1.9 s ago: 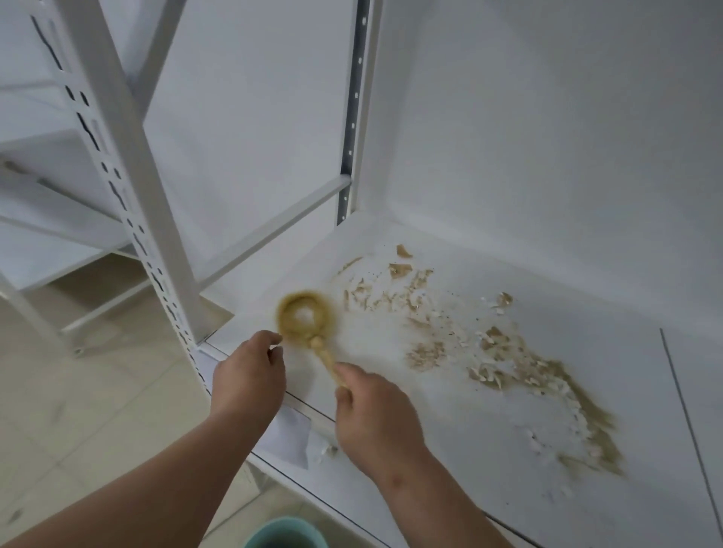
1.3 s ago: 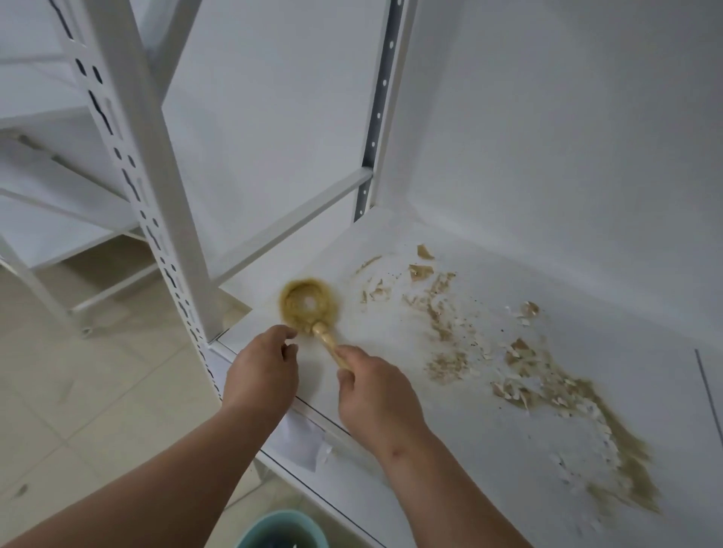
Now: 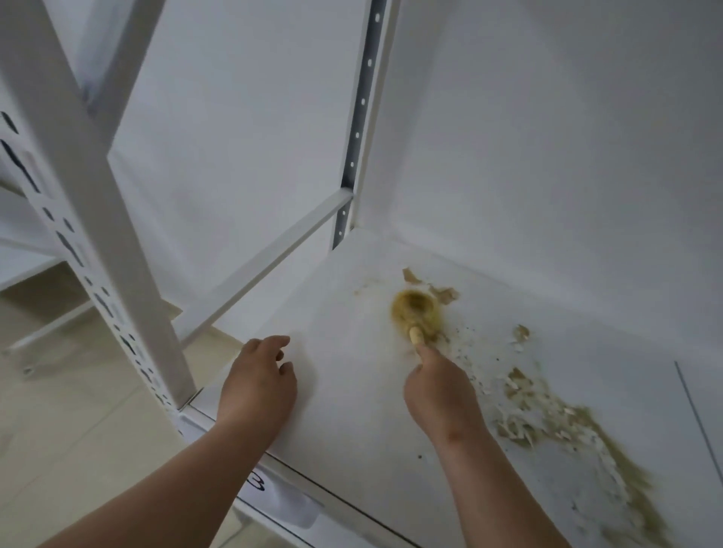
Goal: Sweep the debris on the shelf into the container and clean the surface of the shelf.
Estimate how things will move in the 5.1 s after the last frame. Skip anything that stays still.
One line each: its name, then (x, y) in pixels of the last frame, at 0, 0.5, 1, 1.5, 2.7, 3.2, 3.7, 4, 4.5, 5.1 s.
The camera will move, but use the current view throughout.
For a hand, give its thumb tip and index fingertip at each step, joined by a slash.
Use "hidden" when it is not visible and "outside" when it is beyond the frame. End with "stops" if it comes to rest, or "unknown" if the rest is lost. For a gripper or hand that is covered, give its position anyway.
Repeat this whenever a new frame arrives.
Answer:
round bristle brush with wooden handle: (417, 330) (410, 316) (417, 308) (429, 304) (455, 300) (467, 326) (467, 355) (448, 384) (458, 415) (467, 449)
pile of paper scraps and sand: (529, 407) (531, 408) (537, 406) (552, 400) (479, 390) (492, 397) (554, 410) (551, 415) (548, 423) (560, 437)
left hand: (280, 357)/(284, 331) (303, 348)/(301, 323) (318, 334)/(317, 310) (335, 330)/(334, 306) (361, 357)/(361, 333) (365, 374)/(365, 348) (360, 379)/(362, 353) (364, 388)/(365, 360) (340, 408)/(346, 378) (338, 436)/(347, 399)
right hand: (425, 365)/(416, 331) (421, 345)/(411, 309) (431, 334)/(418, 308) (448, 320)/(436, 311) (474, 325)/(461, 319) (495, 354)/(474, 345) (497, 389)/(472, 371) (481, 424)/(460, 396) (491, 461)/(472, 428) (494, 507)/(480, 470)

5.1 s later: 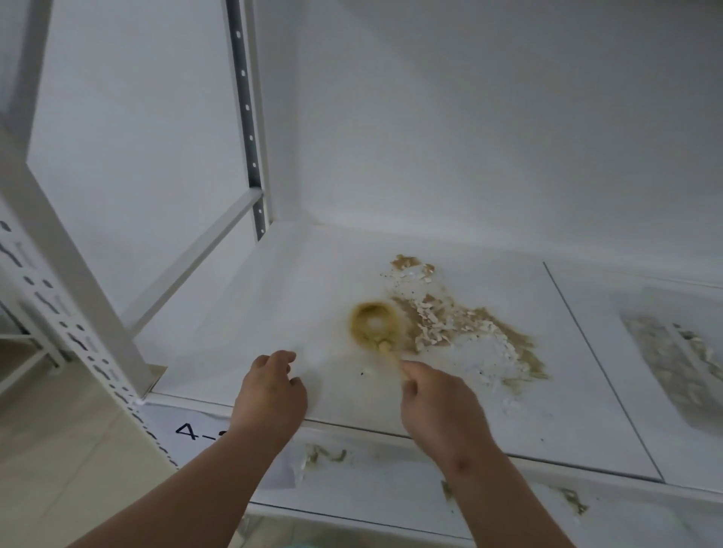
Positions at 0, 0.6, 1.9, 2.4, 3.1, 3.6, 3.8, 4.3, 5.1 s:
round bristle brush with wooden handle: (384, 345) (386, 380) (430, 378) (445, 337) (388, 302) (391, 283) (422, 298) (425, 282) (474, 267)
pile of paper scraps and sand: (454, 323) (461, 328) (497, 330) (489, 320) (488, 324) (490, 320) (495, 313) (470, 340) (485, 332)
left hand: (287, 372)/(290, 346) (290, 384)/(294, 355) (359, 380)/(353, 364) (358, 345)/(354, 330) (355, 338)/(352, 324) (361, 327)/(357, 313) (364, 326)/(362, 315) (374, 324)/(367, 315) (376, 320)/(376, 320)
right hand: (408, 373)/(398, 358) (415, 412)/(404, 383) (461, 406)/(439, 375) (471, 364)/(454, 351) (412, 325)/(397, 305) (412, 303)/(396, 283) (448, 314)/(425, 299) (448, 292)/(437, 296) (502, 274)/(487, 277)

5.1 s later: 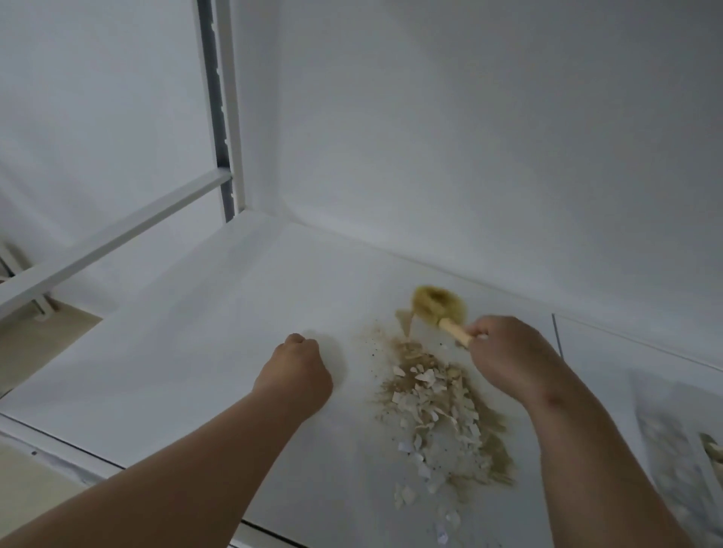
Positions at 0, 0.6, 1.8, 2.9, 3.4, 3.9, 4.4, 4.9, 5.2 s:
round bristle brush with wooden handle: (445, 321) (487, 324) (389, 329) (483, 361) (526, 388) (565, 423) (584, 483) outside outside
pile of paper scraps and sand: (438, 412) (436, 410) (421, 429) (428, 425) (427, 426) (428, 437) (430, 441) (430, 446) (427, 451)
left hand: (310, 361)/(314, 358) (333, 379)/(339, 370) (326, 374)/(336, 365) (365, 402)/(369, 392) (369, 421)/(376, 401) (359, 458)/(368, 432) (349, 479)/(359, 454) (343, 506)/(358, 488) (334, 518)/(350, 507)
right hand: (478, 340)/(459, 338) (514, 348)/(500, 344) (418, 356)/(400, 348) (514, 384)/(496, 383) (558, 416)/(532, 405) (598, 458)/(572, 442) (620, 533)/(586, 497) outside outside

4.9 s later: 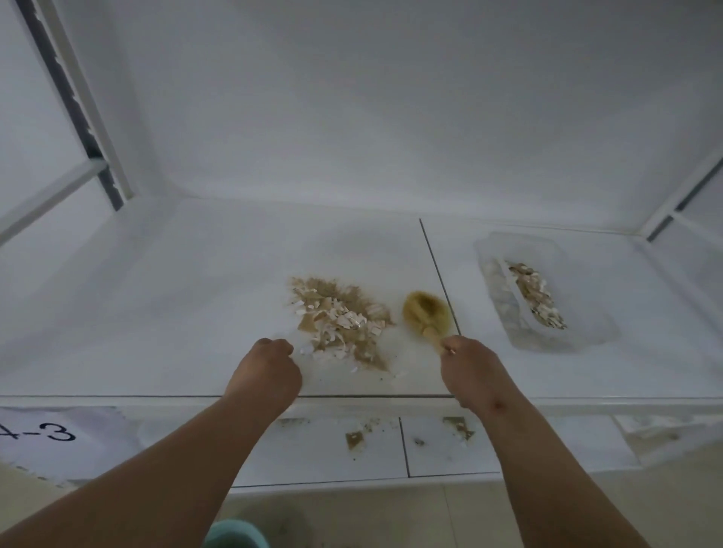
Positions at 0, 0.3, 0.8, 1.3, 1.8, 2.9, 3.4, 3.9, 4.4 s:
round bristle brush with wooden handle: (433, 332) (416, 326) (445, 356) (437, 374) (430, 335) (579, 299) (594, 305) (544, 343) (362, 457)
clear plastic container: (535, 292) (535, 292) (535, 292) (535, 292) (535, 292) (523, 290) (530, 293) (441, 334) (323, 483)
left hand: (278, 359)/(288, 352) (272, 365)/(284, 362) (276, 370)/(294, 361) (297, 369)/(301, 352) (321, 350)/(330, 361) (548, 309)/(514, 306) (542, 323)/(546, 307) (425, 394)/(408, 358) outside
right hand: (449, 355)/(433, 344) (441, 350)/(425, 347) (467, 381)/(450, 371) (458, 400)/(437, 394) (443, 376)/(433, 358) (600, 341)/(589, 315) (619, 352)/(605, 329) (564, 417)/(564, 373) outside/(434, 547)

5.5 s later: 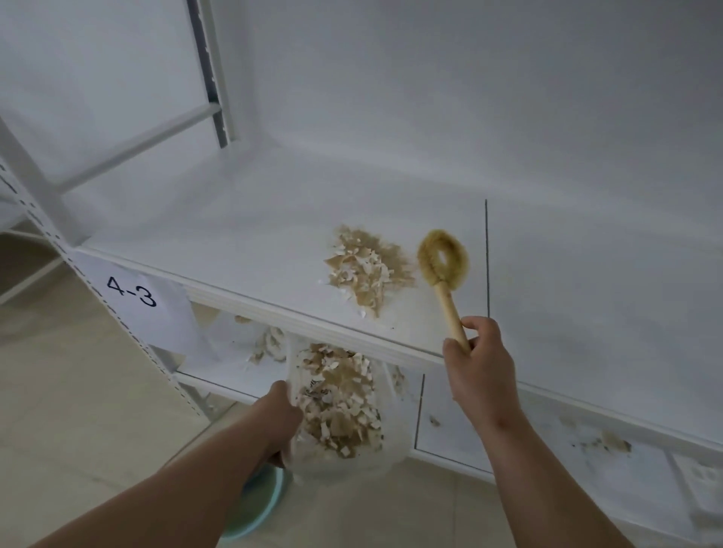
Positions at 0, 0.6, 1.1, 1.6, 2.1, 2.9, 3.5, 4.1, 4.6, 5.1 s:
round bristle brush with wooden handle: (443, 288) (428, 273) (411, 298) (422, 278) (409, 291) (357, 344) (390, 273) (344, 228) (339, 272) (348, 293)
clear plastic container: (343, 401) (356, 368) (353, 372) (357, 371) (350, 372) (330, 368) (321, 360) (327, 349) (335, 354) (343, 363)
pile of paper scraps and sand: (365, 268) (365, 268) (362, 265) (362, 268) (353, 273) (351, 257) (340, 259) (340, 278) (360, 263) (363, 259)
left hand: (292, 407)/(293, 393) (308, 376)/(303, 353) (308, 377)/(310, 355) (313, 375)/(313, 353) (305, 380)/(307, 354) (293, 376)/(291, 350) (287, 370)/(284, 349) (287, 356)/(281, 331) (297, 358)/(294, 337) (302, 369)/(298, 343)
right hand: (450, 336)/(458, 320) (436, 300)/(436, 284) (415, 351)/(420, 338) (429, 307)/(432, 300) (424, 322)/(420, 318) (381, 376)/(373, 372) (416, 312)/(411, 296) (360, 244)/(355, 248) (371, 285)/(356, 283) (387, 312)/(369, 302)

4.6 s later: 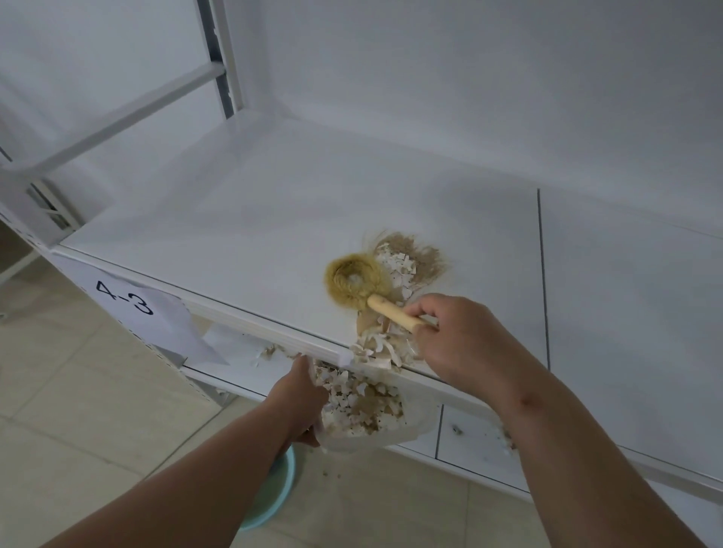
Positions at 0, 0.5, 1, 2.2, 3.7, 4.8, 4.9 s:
round bristle brush with wooden handle: (374, 301) (388, 333) (441, 344) (410, 405) (430, 285) (400, 248) (389, 242)
clear plastic container: (367, 403) (375, 412) (384, 425) (367, 427) (358, 398) (364, 401) (364, 402)
pile of paper scraps and sand: (398, 282) (404, 283) (404, 286) (412, 290) (388, 268) (378, 312) (376, 314)
left hand: (317, 389)/(312, 359) (323, 403)/(317, 367) (333, 424)/(330, 388) (314, 431)/(311, 395) (310, 391)/(304, 358) stops
right hand: (416, 321)/(396, 314) (439, 363)/(414, 346) (493, 388)/(466, 376) (469, 464)/(444, 451) (452, 319)/(442, 302) (430, 271)/(425, 268) (416, 265)/(412, 261)

